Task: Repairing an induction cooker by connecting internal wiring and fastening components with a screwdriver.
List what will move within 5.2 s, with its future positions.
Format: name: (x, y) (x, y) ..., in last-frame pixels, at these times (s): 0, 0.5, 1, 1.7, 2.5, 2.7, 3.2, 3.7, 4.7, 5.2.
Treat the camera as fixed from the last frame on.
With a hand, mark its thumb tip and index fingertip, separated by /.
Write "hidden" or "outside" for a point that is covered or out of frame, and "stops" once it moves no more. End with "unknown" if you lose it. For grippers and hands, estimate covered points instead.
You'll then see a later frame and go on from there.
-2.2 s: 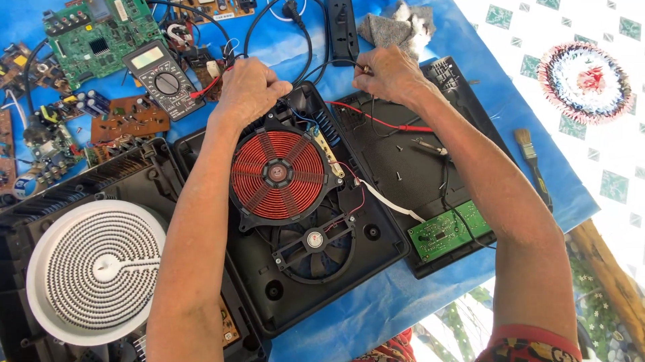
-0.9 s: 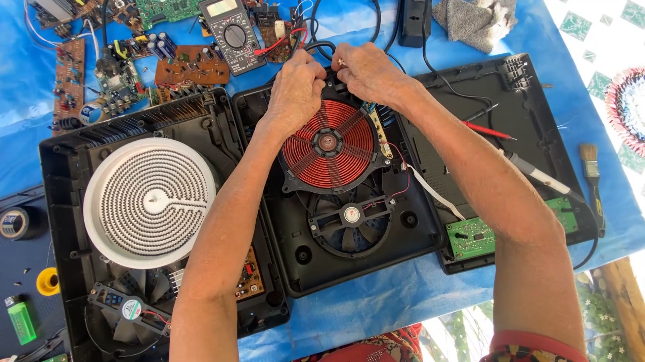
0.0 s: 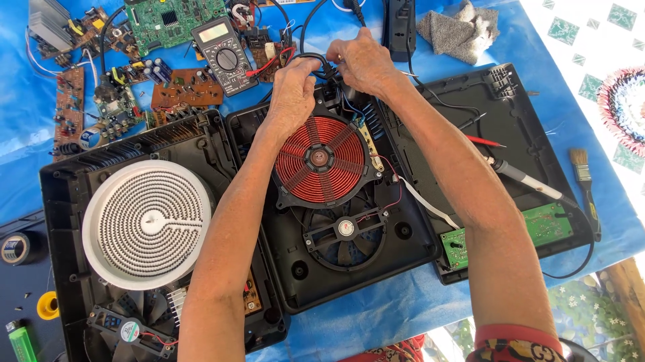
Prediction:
clear-handled screwdriver with brass cap: (341, 60) (344, 66) (348, 73) (348, 69) (348, 64) (349, 66) (349, 60) (347, 60) (354, 73) (343, 94)
left hand: (308, 82)/(320, 63) (315, 75)/(317, 52) (316, 75)/(318, 57) (322, 75)/(323, 61) (323, 82)/(330, 73) (326, 80)/(329, 72) (322, 79)/(324, 66) (324, 78)/(325, 70) (317, 86)/(326, 85) (304, 112)/(303, 108)
right hand: (348, 66)/(335, 56) (360, 60)/(357, 54) (347, 88)/(348, 84) (345, 97)/(339, 76) (332, 82)/(339, 79) (333, 81)/(340, 78) (336, 78)/(344, 74) (339, 79)/(347, 76) (330, 85)/(334, 85) (314, 101)/(318, 110)

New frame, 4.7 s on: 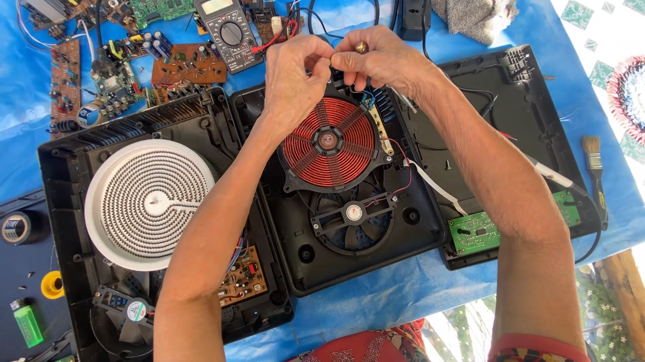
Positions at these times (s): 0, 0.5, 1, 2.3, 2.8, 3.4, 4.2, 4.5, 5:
clear-handled screwdriver with brass cap: (360, 50) (348, 72) (342, 88) (349, 97) (386, 70) (391, 47) (347, 56) (346, 55) (348, 51)
left hand: (321, 64)/(330, 63) (307, 90)/(306, 87) (300, 92)/(299, 96) (310, 121)/(307, 128) (321, 72)/(313, 83) (284, 34)/(281, 32) (310, 87)/(323, 82) stops
right hand: (334, 64)/(338, 64) (317, 79)/(321, 89) (312, 94)/(317, 107) (321, 118)/(327, 125) (350, 88)/(350, 94) (361, 56)/(372, 59) (332, 63)/(338, 59) (331, 61)/(337, 57) (333, 56)/(338, 54)

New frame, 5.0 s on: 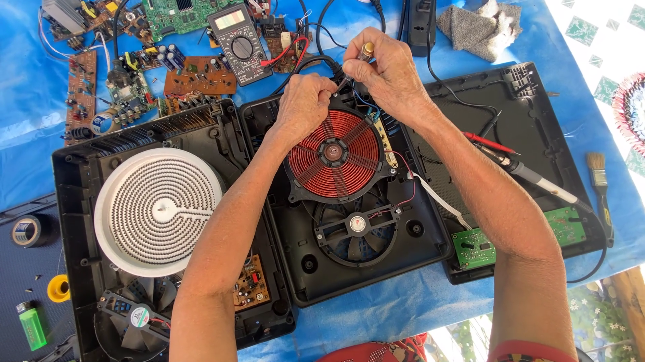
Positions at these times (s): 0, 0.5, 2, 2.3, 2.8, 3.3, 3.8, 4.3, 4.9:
clear-handled screwdriver with brass cap: (360, 60) (341, 43) (337, 40) (339, 48) (339, 47) (345, 52) (343, 54) (332, 54) (335, 54)
left hand: (322, 94)/(336, 91) (325, 95)/(332, 95) (341, 81)/(340, 77) (343, 77)/(332, 80) (346, 77)/(328, 83) (343, 81)/(330, 85) (339, 86)/(331, 91) (333, 87)/(327, 86) (333, 87)/(331, 89)
right hand: (345, 65)/(351, 63) (329, 52)/(334, 36) (316, 13)/(328, 48) (325, 28)/(332, 10) (330, 33)/(342, 26) (333, 38)/(340, 26) (335, 36)/(332, 16) (329, 42)/(327, 20) (334, 43)/(332, 16)

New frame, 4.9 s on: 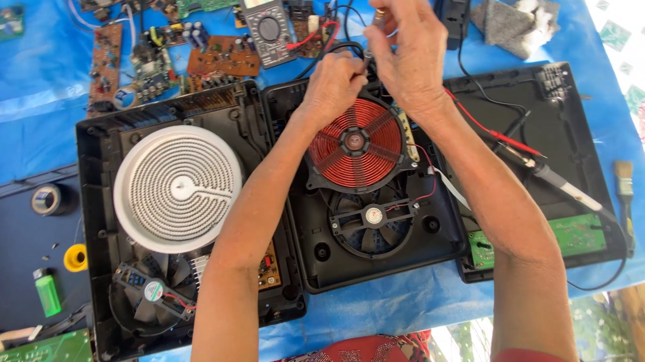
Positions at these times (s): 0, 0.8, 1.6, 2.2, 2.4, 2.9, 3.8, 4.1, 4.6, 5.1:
clear-handled screwdriver with brass cap: (372, 42) (372, 41) (372, 41) (373, 35) (373, 33) (375, 29) (371, 35) (373, 42) (385, 42) (400, 42)
left hand: (360, 77)/(357, 79) (357, 78)/(354, 85) (363, 78)/(356, 88) (365, 76)/(358, 85) (364, 75)/(358, 84) (368, 76)/(359, 81) (359, 81)/(356, 77) (359, 78)/(358, 76) (362, 72)/(361, 63) (357, 70)/(360, 64)

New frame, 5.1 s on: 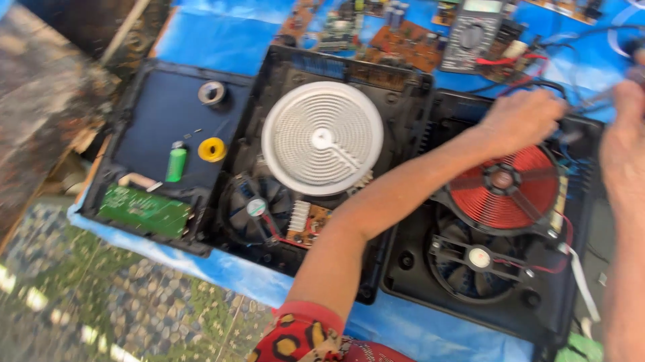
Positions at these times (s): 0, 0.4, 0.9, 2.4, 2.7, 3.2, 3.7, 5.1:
left hand: (545, 121)/(552, 117) (576, 124)/(568, 122) outside (492, 245)/(504, 241) (550, 237)/(572, 232) (582, 233)/(581, 229) (586, 230)/(580, 228) (604, 229)/(615, 227)

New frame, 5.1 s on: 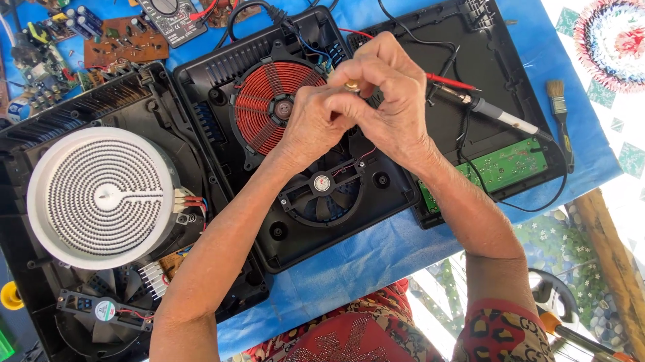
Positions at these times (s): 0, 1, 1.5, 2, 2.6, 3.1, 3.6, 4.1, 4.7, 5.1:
clear-handled screwdriver with brass cap: (352, 89) (369, 90) (359, 95) (355, 98) (348, 104) (353, 104) (405, 100) (388, 115) (427, 124) (425, 119)
left hand: (354, 116)/(354, 111) (357, 123)/(354, 118) (351, 120)/(348, 115) (353, 121)/(348, 115) (346, 124)/(343, 121) (332, 119)/(329, 114) (348, 115)/(346, 112) (350, 106)/(344, 108) (354, 125)/(342, 138) (331, 146)/(331, 153)
right hand: (326, 100)/(331, 80) (361, 80)/(363, 52) (356, 83)/(361, 62) (351, 85)/(357, 64) (352, 98)/(355, 70) (364, 100)/(354, 83) (400, 107)/(390, 82) (368, 122)/(367, 109) (419, 130)/(415, 126) (423, 130)/(416, 119)

